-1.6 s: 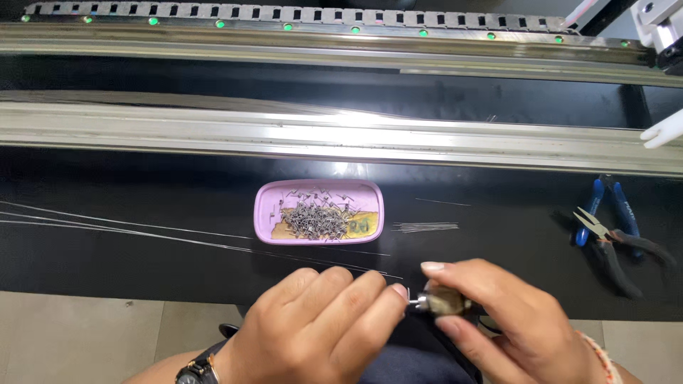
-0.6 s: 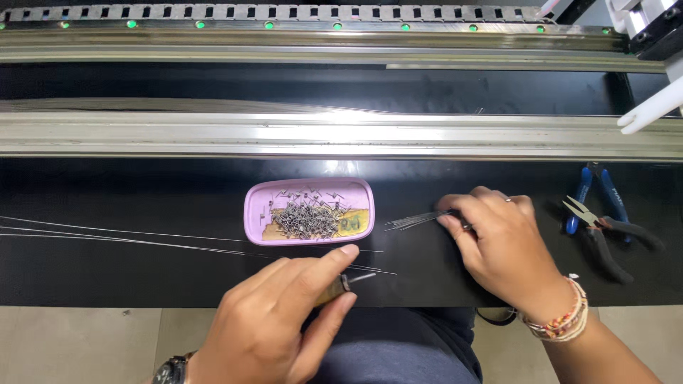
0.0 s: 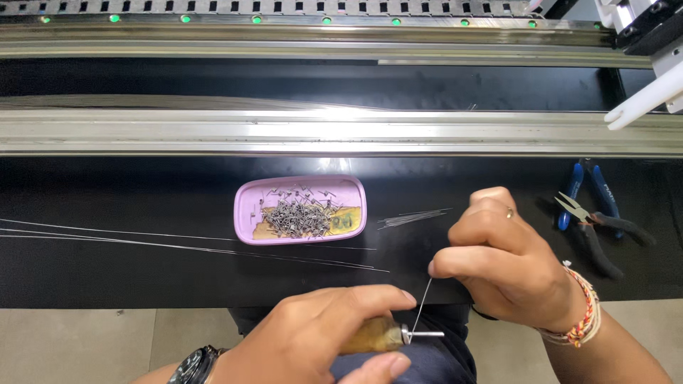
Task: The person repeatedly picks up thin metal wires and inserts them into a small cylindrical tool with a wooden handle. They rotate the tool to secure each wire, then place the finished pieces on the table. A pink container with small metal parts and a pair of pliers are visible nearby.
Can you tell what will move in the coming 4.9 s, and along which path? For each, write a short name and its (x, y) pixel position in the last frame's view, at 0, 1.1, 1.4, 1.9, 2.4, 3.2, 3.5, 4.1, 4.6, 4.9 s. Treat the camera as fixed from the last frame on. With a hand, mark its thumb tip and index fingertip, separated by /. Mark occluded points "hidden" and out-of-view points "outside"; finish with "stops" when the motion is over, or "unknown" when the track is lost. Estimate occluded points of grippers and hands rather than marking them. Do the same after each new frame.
wooden-handled tool with thin metal rod: (376, 335) (384, 342) (375, 340) hidden hidden hidden hidden (362, 301) (267, 245) (301, 253)
short cylindrical wooden winding tool: hidden (463, 337) (429, 331) (423, 321) (422, 318) (422, 310) (426, 311) (440, 291) (461, 226) (473, 228)
short thin metal wire: (422, 306) (396, 286) (391, 286) (377, 282) (384, 283) hidden hidden (378, 293) hidden hidden
left hand: (398, 359)/(405, 295) (394, 349)/(395, 319) (393, 349)/(391, 315) (386, 324)/(381, 292) (377, 313)/(376, 310) (377, 305)/(378, 296) (380, 302)/(382, 298) (368, 309)/(356, 290) (268, 248)/(313, 218) (309, 262)/(311, 218)
right hand: (454, 249)/(437, 260) (459, 344)/(447, 301) (434, 354)/(439, 327) (454, 339)/(420, 317) (440, 336)/(413, 307) (435, 342)/(419, 333) (457, 317)/(421, 314) (442, 307)/(417, 269) (441, 223)/(440, 217) (453, 215)/(448, 217)

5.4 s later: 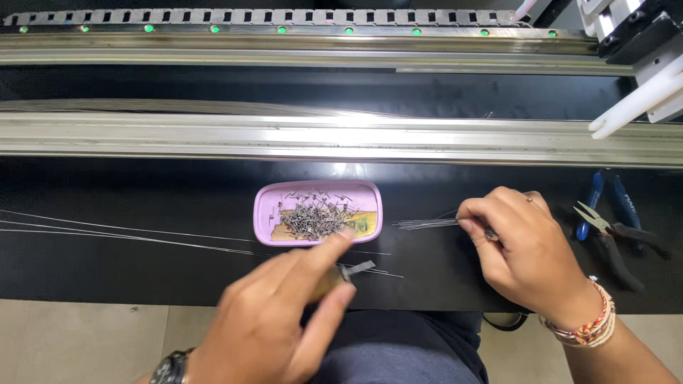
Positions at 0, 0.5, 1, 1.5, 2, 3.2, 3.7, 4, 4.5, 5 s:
wooden-handled tool with thin metal rod: (329, 281) (394, 353) (411, 369) (401, 354) (381, 346) hidden (381, 303) (378, 305) (367, 292) (281, 251)
short cylindrical wooden winding tool: (491, 234) (491, 256) (491, 289) (479, 353) (437, 340) (433, 313) (436, 309) (431, 310) (461, 280) (469, 231)
short thin metal wire: hidden (434, 319) (431, 312) (410, 293) (401, 292) (397, 282) (390, 282) (385, 283) (378, 284) hidden
left hand: (341, 281)/(343, 227) (414, 379)/(427, 319) (425, 375)/(422, 352) (409, 353)/(406, 326) (397, 356)/(395, 321) (384, 309)/(389, 300) (396, 305)/(398, 299) (391, 296)/(391, 296) (372, 303)/(361, 285) (280, 247)/(331, 212)
right hand: (467, 222)/(464, 225) (465, 265)/(447, 278) (459, 288)/(447, 290) (472, 362)/(457, 315) (445, 338)/(452, 306) (450, 335)/(421, 306) (451, 320)/(426, 286) (441, 335)/(433, 324) (464, 292)/(442, 269) (450, 225)/(449, 223)

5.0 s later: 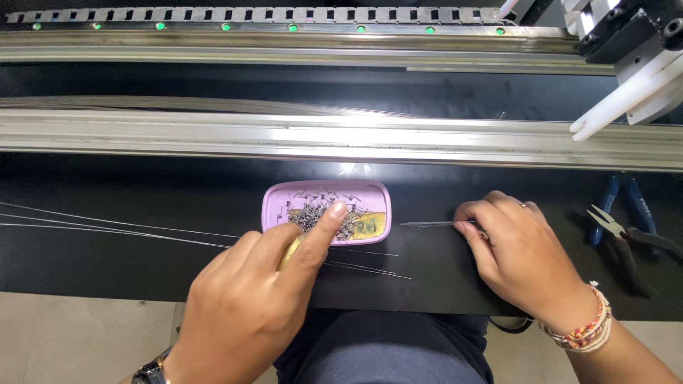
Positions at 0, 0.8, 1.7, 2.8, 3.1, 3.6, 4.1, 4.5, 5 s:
wooden-handled tool with thin metal rod: (291, 251) (401, 350) (403, 345) (389, 320) (385, 314) (385, 312) (390, 310) (394, 308) (290, 250)
short cylindrical wooden winding tool: (481, 234) hidden (479, 345) (438, 325) (443, 324) (439, 319) (440, 315) (446, 306) (484, 230)
short thin metal wire: hidden (444, 321) (413, 290) (408, 357) hidden hidden hidden (407, 301) hidden
left hand: (290, 246)/(342, 213) (424, 378)/(436, 322) (412, 352)/(411, 324) (402, 321)/(398, 315) (397, 317)/(400, 310) (399, 319)/(402, 308) (399, 303)/(400, 302) (391, 306)/(389, 303) (294, 252)/(339, 222)
right hand: (462, 228)/(460, 226) (473, 279)/(455, 286) (477, 368)/(459, 313) (468, 382)/(445, 362) (469, 364)/(427, 298) (449, 358)/(432, 300) (445, 350)/(437, 318) (456, 330)/(440, 277) (456, 235)/(457, 213)

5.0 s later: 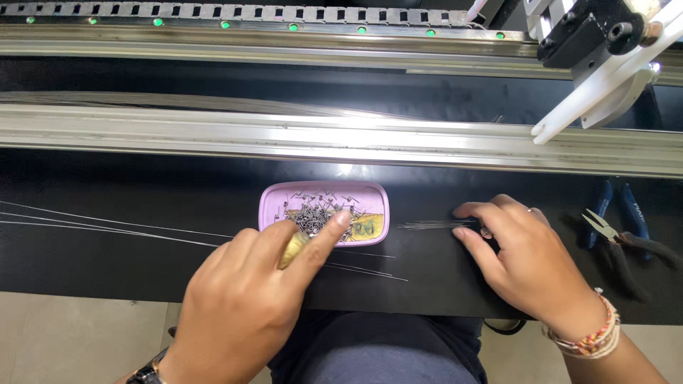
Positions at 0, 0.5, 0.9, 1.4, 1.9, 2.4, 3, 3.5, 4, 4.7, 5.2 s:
wooden-handled tool with thin metal rod: (293, 249) (363, 310) (403, 352) (420, 375) (413, 356) (398, 349) hidden hidden hidden (403, 314) (318, 260)
short cylindrical wooden winding tool: (486, 231) (513, 250) (510, 270) (505, 301) (486, 360) (449, 342) (444, 331) (444, 323) (443, 314) (449, 314) (491, 240)
short thin metal wire: hidden (443, 249) (449, 322) (444, 318) (422, 298) (420, 303) (402, 306) (416, 344) (422, 336) (419, 311) hidden
left hand: (297, 250)/(343, 221) (388, 324)/(388, 271) (426, 380)/(434, 319) (434, 379)/(437, 358) (422, 365)/(422, 332) (415, 356)/(411, 324) (395, 326)/(398, 315) (402, 319)/(406, 306) (412, 317)/(407, 308) (407, 315)/(397, 308) (328, 274)/(352, 258)
right hand: (458, 237)/(459, 214) (487, 228)/(480, 231) (486, 267)/(469, 280) (475, 299)/(458, 297) (478, 379)/(468, 329) (445, 364)/(455, 335) outside/(446, 365) (467, 351)/(454, 350) (466, 351)/(445, 341) (466, 336)/(443, 288) (461, 243)/(457, 219)

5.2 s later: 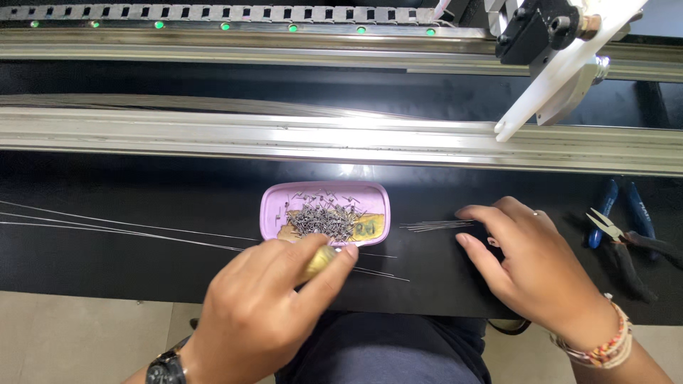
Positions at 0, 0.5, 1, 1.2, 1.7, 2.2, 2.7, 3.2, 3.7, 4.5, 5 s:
wooden-handled tool with thin metal rod: (317, 261) (337, 291) (408, 367) (415, 378) (416, 368) (408, 356) (397, 349) hidden hidden (395, 318) (402, 314)
short cylindrical wooden winding tool: (493, 241) hidden hidden hidden (495, 342) (484, 354) (449, 344) (439, 333) (436, 323) (449, 324) (446, 315)
short thin metal wire: hidden (442, 234) (456, 327) (455, 332) (431, 307) (422, 296) (424, 291) (404, 303) (411, 316) (421, 339) (415, 310)
left hand: (327, 275)/(351, 260) (353, 290)/(355, 239) outside/(442, 332) outside/(441, 358) (426, 374)/(424, 343) (415, 357)/(410, 330) (410, 351)/(408, 324) (399, 332)/(406, 321) (398, 332)/(407, 314) (408, 315)/(407, 308) (407, 319)/(399, 313)
right hand: (463, 244)/(459, 220) (481, 228)/(476, 231) (497, 277)/(473, 289) (493, 283)/(470, 298) (485, 345)/(538, 359) (476, 379)/(460, 320) (453, 349)/(458, 333) (449, 365)/(447, 324) (457, 362)/(432, 297) (485, 328)/(442, 321) (462, 339)/(434, 296)

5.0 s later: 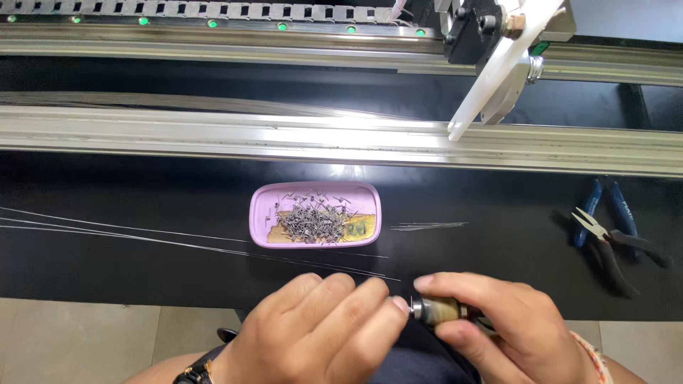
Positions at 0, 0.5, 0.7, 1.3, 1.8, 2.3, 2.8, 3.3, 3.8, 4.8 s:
wooden-handled tool with thin metal rod: (399, 309) (300, 253) (290, 256) (391, 345) (412, 371) (411, 360) (397, 352) (388, 335) (390, 323) (389, 311)
short cylindrical wooden winding tool: (441, 310) (481, 234) hidden hidden hidden (487, 336) (450, 348) (447, 338) (444, 330) (444, 319)
short thin metal wire: hidden hidden hidden (440, 316) (446, 325) (419, 299) (418, 296) (401, 314) hidden hidden
left hand: (404, 315)/(396, 309) (307, 261)/(344, 239) (288, 249)/(339, 218) (413, 371)/(420, 305) (428, 374)/(435, 349) (421, 366)/(418, 334) (414, 364)/(411, 329) (401, 325)/(407, 325) (397, 325)/(404, 315) (401, 317)/(406, 306)
right hand: (457, 334)/(429, 292) (457, 238)/(449, 214) (460, 226)/(453, 227) (483, 264)/(463, 272) (481, 279)/(457, 293) (480, 340)/(506, 345) outside/(457, 359) (486, 339)/(451, 349) (482, 337)/(435, 333) (464, 352)/(421, 295)

